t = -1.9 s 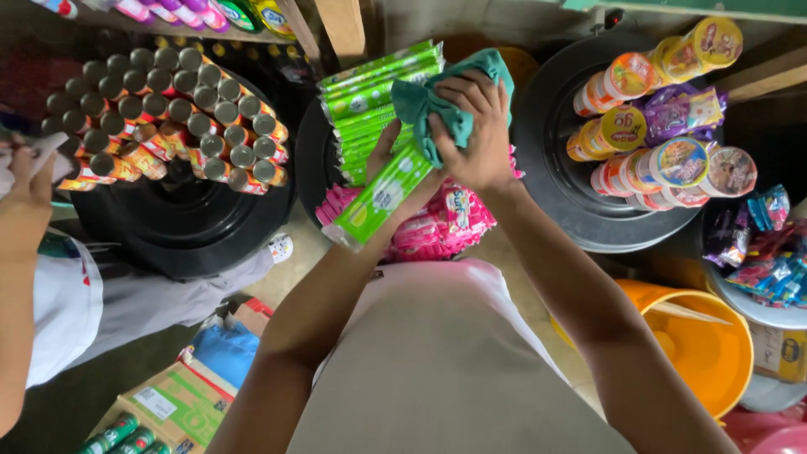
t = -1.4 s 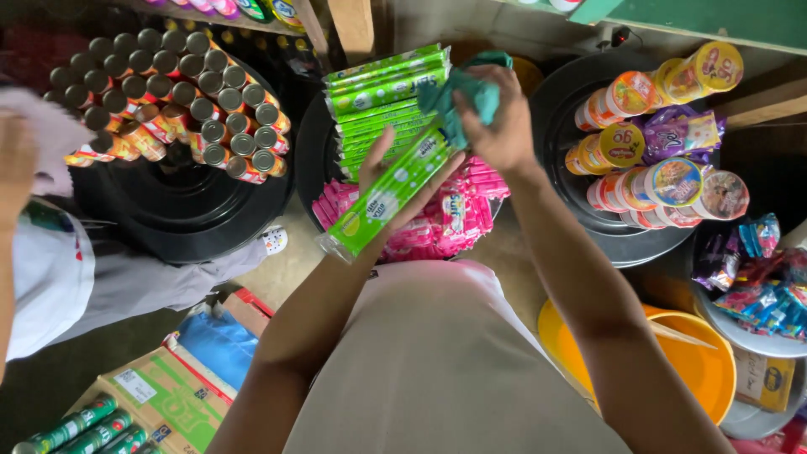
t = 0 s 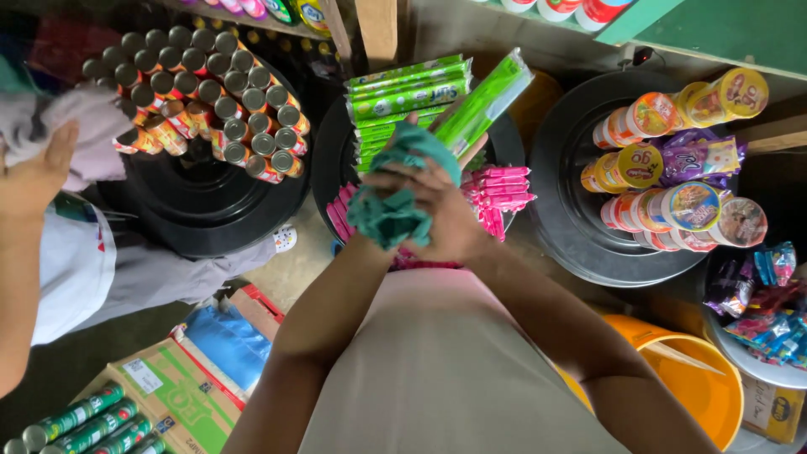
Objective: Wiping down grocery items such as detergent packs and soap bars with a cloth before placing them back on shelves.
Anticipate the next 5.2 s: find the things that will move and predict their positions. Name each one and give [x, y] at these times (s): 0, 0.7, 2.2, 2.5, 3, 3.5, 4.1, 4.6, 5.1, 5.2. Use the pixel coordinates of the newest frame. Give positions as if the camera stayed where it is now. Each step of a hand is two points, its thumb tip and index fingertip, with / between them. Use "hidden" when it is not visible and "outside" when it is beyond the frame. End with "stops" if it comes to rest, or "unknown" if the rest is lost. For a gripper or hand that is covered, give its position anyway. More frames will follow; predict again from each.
teal cloth: [401, 189] [466, 87] [491, 153] [475, 186] [464, 215] [460, 182] outside hidden hidden hidden
long green Surf detergent bar: [448, 136] [404, 169] [418, 152] [412, 126] [425, 88] outside hidden hidden hidden hidden
left hand: [412, 118]/[459, 91] [373, 112]/[426, 108] [420, 122]/[426, 100] [388, 102]/[415, 88] [427, 120]/[420, 47] [456, 52]/outside unknown
right hand: [398, 237]/[378, 203] [438, 140]/[426, 108] [497, 121]/[479, 132] [467, 175]/[461, 156] [477, 187]/[455, 178] [427, 186]/[432, 162] unknown

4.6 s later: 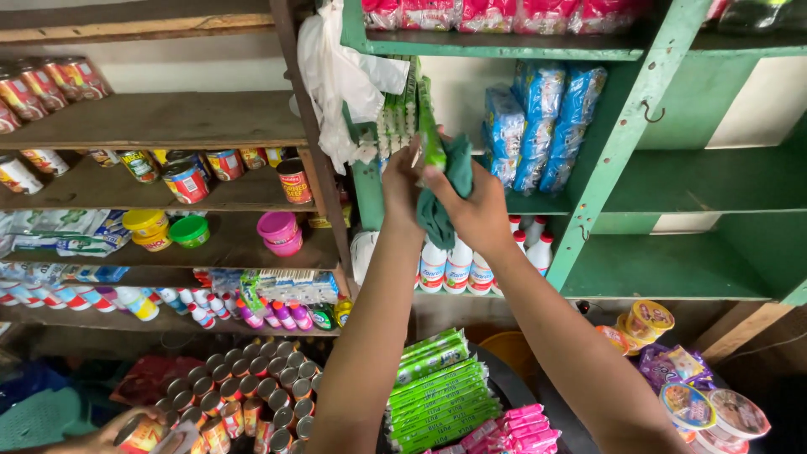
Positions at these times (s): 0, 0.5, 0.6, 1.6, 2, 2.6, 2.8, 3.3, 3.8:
teal cloth: [445, 192] [430, 152] [431, 153] [434, 173] [437, 169] [447, 189] [445, 201] [444, 209] [438, 210]
long green Surf detergent bar: [429, 126] [405, 84] [404, 83] [408, 101] [403, 131] stops
left hand: [412, 147]/[433, 131] [392, 151]/[412, 140] [396, 153]/[411, 140] [414, 176]/[407, 150] [406, 189]/[398, 161] [399, 199]/[380, 158] [400, 202]/[385, 155] stops
right hand: [429, 173]/[438, 147] [410, 122]/[422, 101] [409, 119]/[421, 97] [427, 146]/[422, 119] [436, 140]/[434, 120] [452, 156]/[448, 143] [450, 169]/[444, 158] [447, 178]/[440, 170] [441, 182]/[433, 175]

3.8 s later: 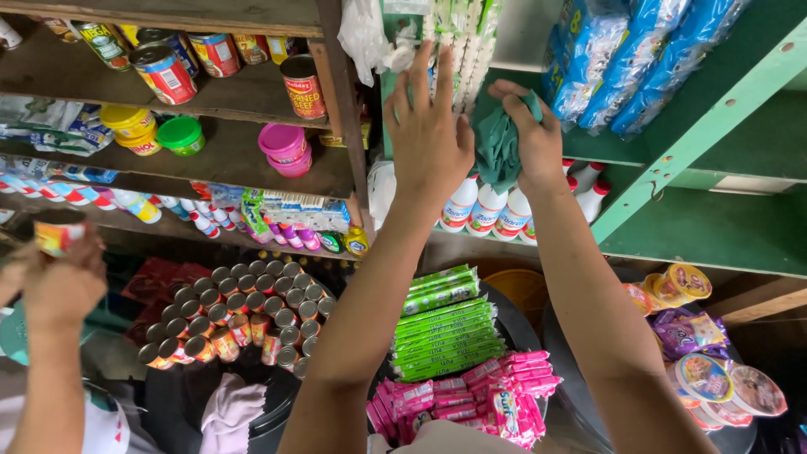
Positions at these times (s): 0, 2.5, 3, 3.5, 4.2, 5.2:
teal cloth: [498, 139] [592, 205] [555, 219] [566, 228] [580, 284] [549, 310]
long green Surf detergent bar: [490, 18] [490, 18] [568, 120] [584, 127] [605, 180] [644, 201]
left hand: [459, 120]/[445, 50] [489, 26]/[485, 21] unknown
right hand: [512, 98]/[500, 85] [611, 166]/[615, 164] [581, 168]/[555, 176] [606, 176]/[576, 170] [618, 242]/[584, 233] [578, 275]/[554, 260]

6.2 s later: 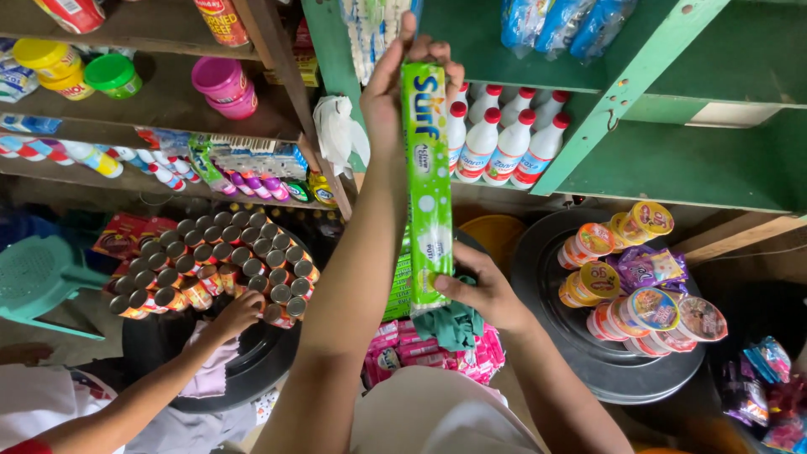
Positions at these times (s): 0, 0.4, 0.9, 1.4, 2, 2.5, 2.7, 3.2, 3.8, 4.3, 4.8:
teal cloth: [450, 320] [474, 299] [475, 207] [452, 3] outside outside outside outside outside stops
long green Surf detergent bar: [427, 185] [446, 159] [454, 41] outside outside outside outside outside outside outside outside
left hand: [391, 46]/[402, 16] [423, 63]/[442, 39] outside outside outside outside outside outside outside outside outside
right hand: [437, 285]/[424, 256] [455, 252]/[444, 221] [460, 142]/[451, 105] outside outside outside outside outside outside outside outside

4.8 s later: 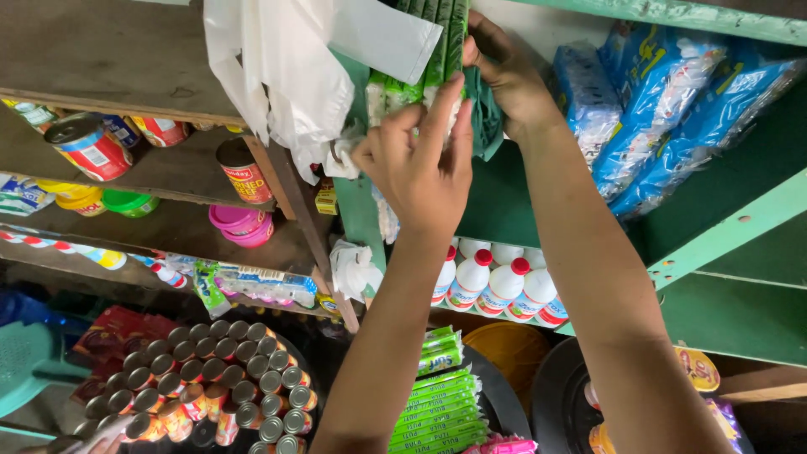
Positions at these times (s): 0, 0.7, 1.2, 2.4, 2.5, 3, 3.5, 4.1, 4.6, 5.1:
teal cloth: [483, 113] [491, 279] [508, 200] [456, 202] [456, 200] [456, 205] [443, 218] [456, 246] stops
long green Surf detergent bar: [455, 53] [452, 74] [452, 94] hidden hidden hidden hidden hidden hidden hidden
left hand: [469, 109]/[458, 83] [469, 135]/[445, 106] [372, 227]/[357, 192] [369, 188]/[346, 164] [370, 182]/[349, 164] [379, 187]/[352, 172] [379, 193]/[354, 170] [403, 211]/[374, 164] [417, 231]/[409, 182] [407, 233]/[381, 177]
right hand: [465, 51]/[459, 17] [523, 219]/[512, 199] [513, 138]/[513, 113] [456, 126]/[440, 95] [455, 125]/[439, 94] [454, 129]/[441, 92] [454, 153]/[462, 104] [465, 196]/[482, 150] [449, 200]/[466, 157] [448, 202]/[466, 159]

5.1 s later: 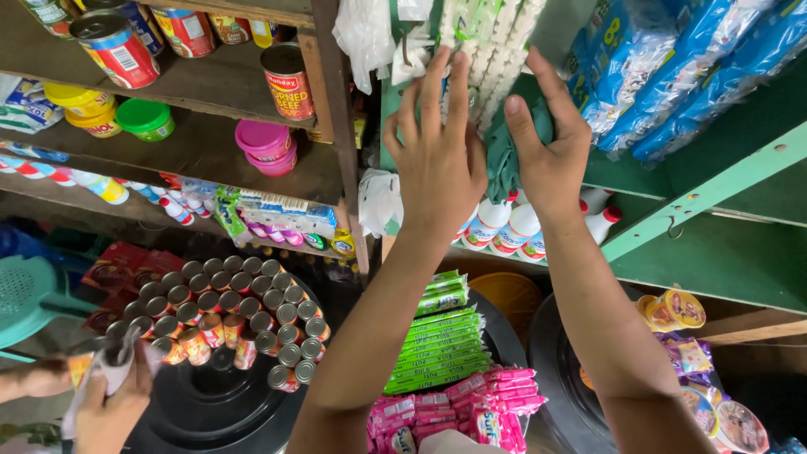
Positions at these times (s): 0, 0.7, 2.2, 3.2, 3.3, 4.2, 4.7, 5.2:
teal cloth: [507, 149] [510, 154] [521, 234] [526, 392] [529, 390] [498, 357] [468, 329] [486, 349]
long green Surf detergent bar: [445, 314] [445, 314] [445, 314] [445, 314] [445, 314] [445, 314] [433, 305] [452, 337]
left hand: [464, 136]/[460, 59] [470, 144]/[483, 65] [465, 208]/[463, 150] [408, 370]/[361, 351] [408, 372]/[360, 347] [395, 364]/[361, 348] [389, 332]/[376, 320] [398, 376]/[398, 373]
right hand: [509, 103]/[532, 57] [507, 106]/[531, 58] [514, 190]/[538, 137] [540, 356]/[517, 356] [538, 355]/[519, 355] [498, 326]/[490, 333] [466, 310]/[464, 309] [495, 323]/[491, 322]

